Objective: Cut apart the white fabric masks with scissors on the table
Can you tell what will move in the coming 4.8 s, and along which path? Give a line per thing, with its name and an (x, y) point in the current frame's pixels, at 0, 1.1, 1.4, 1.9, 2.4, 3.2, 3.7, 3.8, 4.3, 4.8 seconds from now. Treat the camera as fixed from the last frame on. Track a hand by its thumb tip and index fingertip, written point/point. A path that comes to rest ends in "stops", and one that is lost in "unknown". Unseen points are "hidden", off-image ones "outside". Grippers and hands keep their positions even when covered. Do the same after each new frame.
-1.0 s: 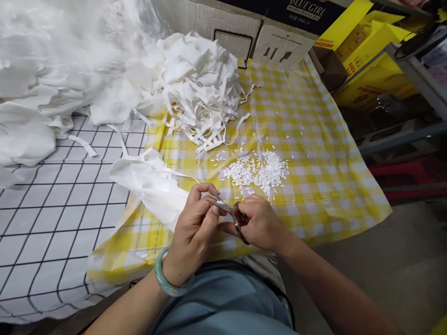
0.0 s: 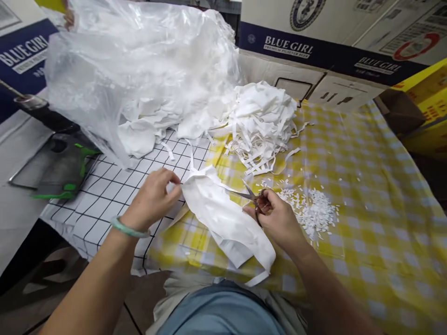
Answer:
metal scissors: (255, 199) (231, 190) (205, 218) (227, 169) (254, 174) (257, 203) (275, 229) (273, 227) (273, 225) (285, 231)
white fabric mask: (225, 216) (203, 236) (188, 244) (228, 270) (223, 256) (237, 247) (250, 248) (251, 248) (247, 243) (237, 229)
left hand: (183, 187)/(184, 187) (192, 159)/(197, 161) (139, 193)/(158, 196) (161, 257)/(179, 245) (192, 245)/(210, 253) (238, 203)/(246, 214) (265, 213)/(268, 226) (265, 213)/(270, 225) (266, 216)/(273, 224) (283, 216)/(284, 229)
right hand: (247, 205)/(259, 204) (207, 198)/(230, 186) (173, 241)/(201, 214) (197, 232)/(214, 205) (231, 229)/(230, 205) (238, 207)/(244, 202) (262, 242)/(284, 244) (262, 241)/(284, 243) (261, 239)/(284, 243) (272, 237)/(295, 250)

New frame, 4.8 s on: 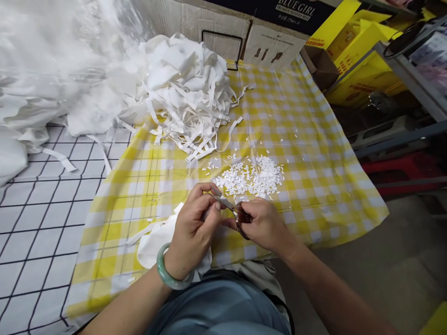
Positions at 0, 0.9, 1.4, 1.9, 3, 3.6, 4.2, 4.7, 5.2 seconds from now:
metal scissors: (235, 210) (148, 93) (182, 102) (143, 176) (132, 170) (153, 199) (186, 195) (218, 209) (227, 215)
white fabric mask: (164, 240) (98, 153) hidden hidden hidden hidden hidden hidden hidden
white fabric mask: hidden hidden hidden (119, 203) (138, 201) (119, 213) (143, 229) (177, 240) (167, 215)
left hand: (222, 201)/(226, 214) (79, 155)/(89, 114) (40, 112)/(22, 100) (146, 236)/(153, 227) (84, 188)/(97, 183) (93, 243)/(123, 250) (137, 265)/(155, 267) (179, 211)/(193, 222) (206, 207)/(211, 226)
right hand: (223, 222)/(246, 226) (100, 119)/(119, 107) (169, 111)/(194, 115) (113, 194)/(143, 180) (116, 185)/(127, 169) (130, 213)/(142, 199) (143, 217)/(171, 197) (196, 233)/(211, 211) (214, 233)/(237, 225)

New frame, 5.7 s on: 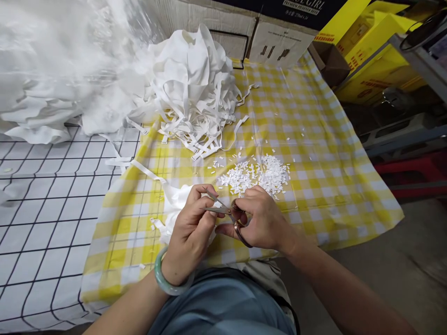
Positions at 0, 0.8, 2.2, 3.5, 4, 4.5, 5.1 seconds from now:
metal scissors: (231, 212) (282, 197) (199, 220) (238, 209) (268, 209) outside (123, 134)
white fabric mask: (176, 209) (215, 216) (164, 252) (176, 207) (191, 222) (162, 36) hidden
left hand: (214, 207)/(222, 221) (215, 202)/(216, 201) (161, 214)/(174, 232) (224, 201)/(231, 216) (188, 227)/(178, 209) (153, 58)/(150, 24) (33, 115)/(26, 110)
right hand: (219, 226)/(241, 222) (260, 195)/(278, 199) (170, 244)/(192, 223) (224, 219)/(249, 222) (243, 221)/(255, 195) (193, 40)/(193, 5) (124, 145)/(126, 132)

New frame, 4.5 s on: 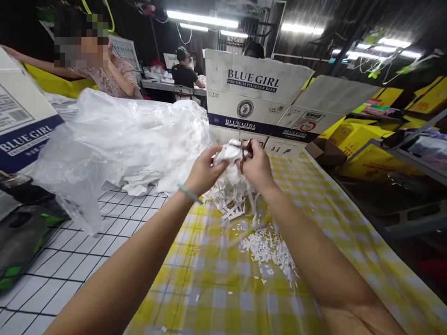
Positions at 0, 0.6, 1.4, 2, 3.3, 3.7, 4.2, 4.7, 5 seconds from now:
metal scissors: (244, 152) (193, 200) (178, 210) (254, 295) (216, 275) (216, 278) (180, 273) (216, 273) (244, 282)
white fabric mask: hidden hidden hidden (191, 282) (181, 284) (185, 280) (182, 294) (183, 289) (191, 273)
stack of uncut white masks: hidden (151, 171) (156, 211) (162, 203) stops
left hand: (224, 170)/(226, 159) (150, 183)/(146, 180) (164, 248)/(168, 247) (148, 256)/(160, 248) (175, 333)/(174, 334) (185, 306)/(180, 296) (154, 299)/(151, 307) (199, 290)/(202, 306) (231, 251)/(236, 265)
right hand: (242, 164)/(245, 156) (191, 206)/(195, 198) (175, 221)/(179, 221) (236, 293)/(239, 285) (200, 286)/(202, 279) (201, 290)/(200, 277) (174, 284)/(170, 273) (198, 285)/(203, 275) (225, 286)/(232, 283)

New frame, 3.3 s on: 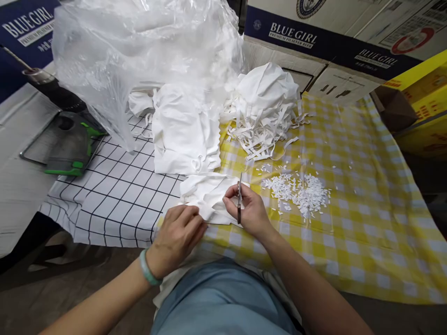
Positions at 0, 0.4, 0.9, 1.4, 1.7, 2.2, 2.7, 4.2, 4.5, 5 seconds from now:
metal scissors: (240, 197) (239, 199) (208, 189) (242, 194) (266, 207) (281, 204) (281, 205) (270, 191) (237, 177) (257, 182)
white fabric mask: (208, 197) (211, 196) (210, 202) (214, 197) (221, 187) (236, 183) (239, 183) (228, 196) (220, 210) (224, 198)
left hand: (204, 226)/(203, 226) (211, 213)/(206, 206) (188, 200)/(185, 204) (232, 198)/(233, 211) (261, 178)/(264, 191) (277, 186)/(279, 198) (277, 189)/(282, 198) (226, 226)/(222, 241) (211, 187)/(214, 185) (229, 189)/(231, 196)
right hand: (224, 202)/(227, 198) (225, 205)/(224, 196) (203, 195)/(199, 186) (224, 199)/(229, 194) (248, 205)/(254, 206) (266, 211)/(285, 215) (266, 210)/(285, 216) (256, 192)/(259, 186) (230, 187)/(234, 183) (245, 184)/(245, 182)

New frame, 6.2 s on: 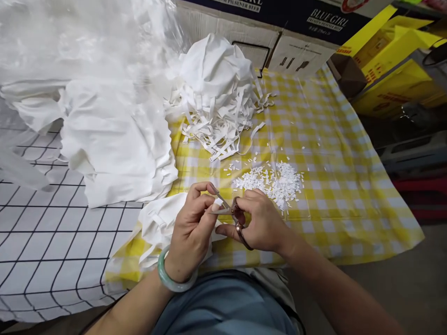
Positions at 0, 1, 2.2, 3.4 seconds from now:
metal scissors: (232, 211) (252, 210) outside (203, 196)
white fabric mask: (164, 225) (184, 217) (202, 58) hidden
left hand: (217, 202)/(224, 216) (241, 202)/(247, 216) outside (126, 178)/(133, 158)
right hand: (215, 229)/(240, 223) (236, 221)/(259, 225) outside (204, 205)/(214, 197)

